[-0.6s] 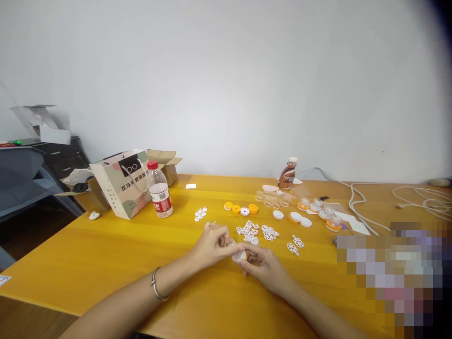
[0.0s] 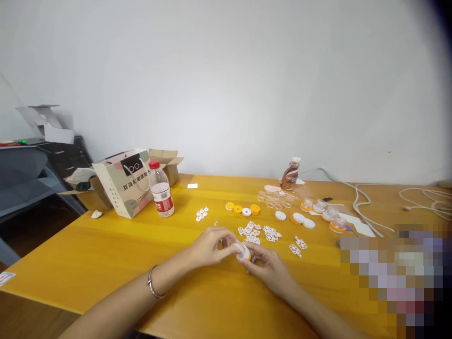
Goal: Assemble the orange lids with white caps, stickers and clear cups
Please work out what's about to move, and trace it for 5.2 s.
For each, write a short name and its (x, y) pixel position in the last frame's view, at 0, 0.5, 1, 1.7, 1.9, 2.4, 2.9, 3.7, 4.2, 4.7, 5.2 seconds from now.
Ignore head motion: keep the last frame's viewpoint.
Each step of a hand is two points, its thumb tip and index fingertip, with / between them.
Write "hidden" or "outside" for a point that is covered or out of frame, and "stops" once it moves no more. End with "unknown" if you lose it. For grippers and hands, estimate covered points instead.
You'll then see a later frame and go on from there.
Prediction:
orange lid assembly with clear cup: (243, 252) (242, 251) (242, 256) (242, 252) (242, 253) (241, 251) (244, 249) (276, 221) (321, 210) (320, 211) (320, 213)
left hand: (240, 250)/(236, 246) (238, 251)/(246, 235) (242, 247)/(234, 249) (239, 247)/(246, 244) (239, 246)/(243, 247) (238, 249)/(244, 235) (240, 248)/(239, 242) (244, 255)/(245, 233) (235, 241)/(239, 234) (212, 216)/(215, 214) (200, 217)/(200, 219)
right hand: (241, 260)/(236, 253) (240, 259)/(234, 247) (239, 260)/(236, 254) (240, 257)/(234, 246) (241, 258)/(235, 250) (241, 255)/(234, 247) (242, 255)/(236, 247) (276, 222)/(276, 215) (315, 209)/(321, 207) (301, 203)/(299, 199) (264, 230)/(259, 227)

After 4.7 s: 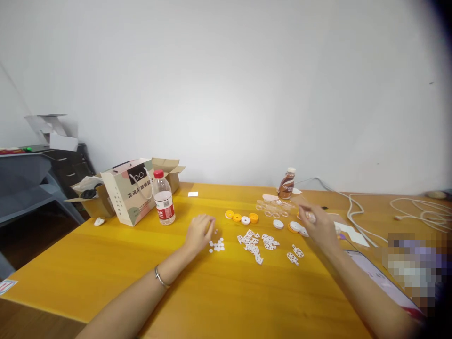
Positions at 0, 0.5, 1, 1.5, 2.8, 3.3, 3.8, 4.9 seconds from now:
orange lid: (229, 214) (229, 214) (229, 214) (232, 213) (235, 264) stops
small white disc: hidden (200, 225) (215, 242) (234, 266) hidden hidden hidden hidden
left hand: (213, 224)/(216, 222) (202, 225)/(202, 227) (238, 267)/(237, 264) (235, 217)/(234, 210) (216, 233)/(217, 234) (215, 231)/(215, 232) (232, 259)/(233, 259) (235, 266)/(234, 264)
right hand: (297, 213)/(295, 209) (263, 238)/(258, 235) (258, 240)/(254, 238) (258, 242)/(253, 241) (245, 257)/(241, 258) (239, 265)/(235, 256) (239, 270)/(234, 256) (238, 270)/(233, 257)

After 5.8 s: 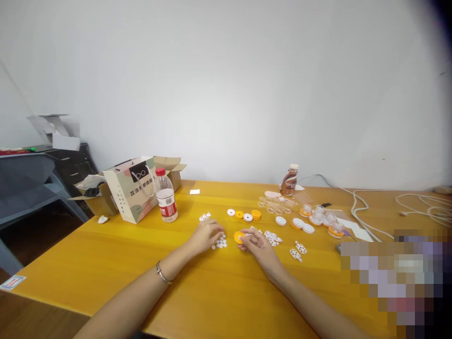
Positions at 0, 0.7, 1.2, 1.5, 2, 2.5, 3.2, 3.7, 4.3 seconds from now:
orange lid: (239, 237) (237, 240) (238, 242) (238, 243) (239, 245) (240, 243) (240, 245) (236, 255) (236, 258)
tiny white gear: hidden hidden hidden hidden hidden (240, 247) (240, 248) (239, 254) (236, 262)
left hand: (225, 233)/(226, 233) (223, 238)/(225, 241) (226, 249)/(225, 246) (227, 245)/(226, 245) (236, 254)/(236, 255) (227, 249)/(229, 248) (229, 243)/(231, 243) (234, 251)/(235, 251) (231, 257)/(233, 257)
right hand: (242, 236)/(242, 232) (240, 243)/(241, 236) (240, 245)/(241, 237) (240, 246)/(240, 239) (240, 249)/(239, 241) (243, 244)/(242, 237) (241, 247)/(241, 241) (237, 254)/(238, 248) (238, 257)/(236, 252)

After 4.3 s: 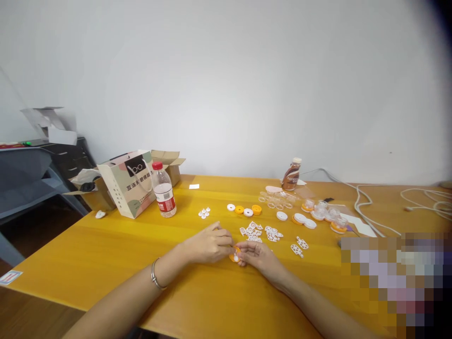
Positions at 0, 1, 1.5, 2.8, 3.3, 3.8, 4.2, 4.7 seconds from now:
orange lid: (236, 253) (238, 251) (240, 245) (245, 238) (267, 218) (276, 215) (253, 226) (250, 233)
white round cap: (282, 216) (282, 216) (282, 216) (282, 216) (282, 216) (258, 217) (236, 218) (245, 231)
left hand: (231, 252)/(232, 253) (229, 251)/(231, 251) (229, 243)/(239, 241) (227, 237)/(240, 224) (274, 223)/(274, 216) unknown
right hand: (238, 252)/(235, 248) (240, 251)/(242, 241) (243, 246)/(242, 237) (247, 241)/(245, 231) (267, 224)/(270, 212) (275, 220)/(280, 209) (253, 230)/(256, 220) (248, 237)/(249, 226)

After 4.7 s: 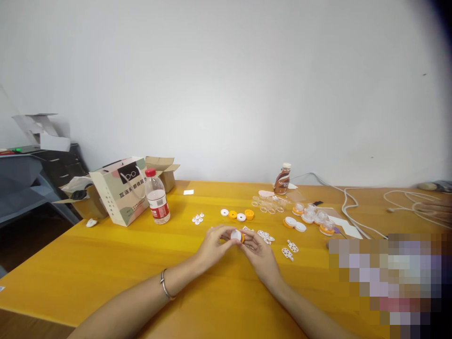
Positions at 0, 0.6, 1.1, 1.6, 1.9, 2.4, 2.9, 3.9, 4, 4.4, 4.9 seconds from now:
orange lid: (242, 237) (242, 236) (238, 237) (239, 239) (239, 242) (239, 241) (236, 245) (239, 242) (239, 242) (238, 246) (235, 257)
white round cap: (236, 235) (235, 234) (235, 235) (235, 237) (235, 241) (235, 239) (234, 243) (225, 243) (222, 258) (222, 263) (222, 263)
left hand: (239, 240)/(240, 231) (236, 239)/(236, 231) (239, 240)/(235, 234) (240, 241)/(236, 237) (239, 245)/(237, 241) (238, 245)/(242, 241) (236, 247)/(242, 245) (226, 249)/(229, 242) (221, 264)/(226, 255) (231, 248)/(232, 246) (230, 258)/(233, 260)
right hand: (239, 241)/(240, 231) (241, 241)/(241, 230) (241, 246)/(238, 233) (239, 247)/(235, 232) (240, 247)/(233, 234) (238, 246)/(235, 234) (238, 249)/(233, 236) (236, 248)/(234, 235) (236, 248)/(235, 235) (237, 247)/(233, 239) (236, 258)/(235, 247)

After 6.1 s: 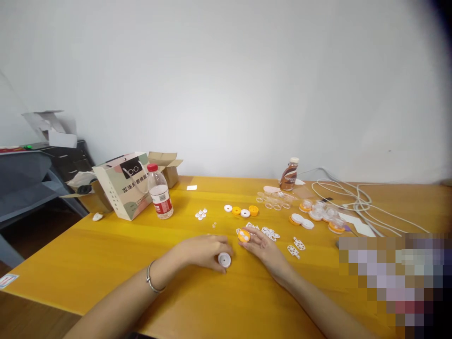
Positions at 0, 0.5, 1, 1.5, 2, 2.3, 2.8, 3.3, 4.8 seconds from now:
orange lid: (244, 235) (245, 237) (244, 242) (242, 245) (242, 244) (242, 243) (241, 243) (241, 244) (236, 257)
white round cap: (225, 260) (233, 235) (238, 240) (238, 242) (238, 242) (237, 240) (236, 240) (236, 241) (221, 272)
left hand: (223, 271)/(233, 259) (234, 239)/(235, 229) (242, 244)/(239, 238) (241, 244)/(239, 242) (242, 248)/(241, 242) (241, 245)/(240, 241) (240, 247)/(241, 240) (241, 247)/(241, 239) (234, 254)/(234, 254)
right hand: (244, 241)/(243, 229) (243, 241)/(246, 231) (241, 246)/(242, 236) (242, 253)/(236, 241) (240, 249)/(237, 236) (241, 249)/(237, 233) (238, 249)/(235, 236) (238, 249)/(237, 238) (237, 264)/(231, 250)

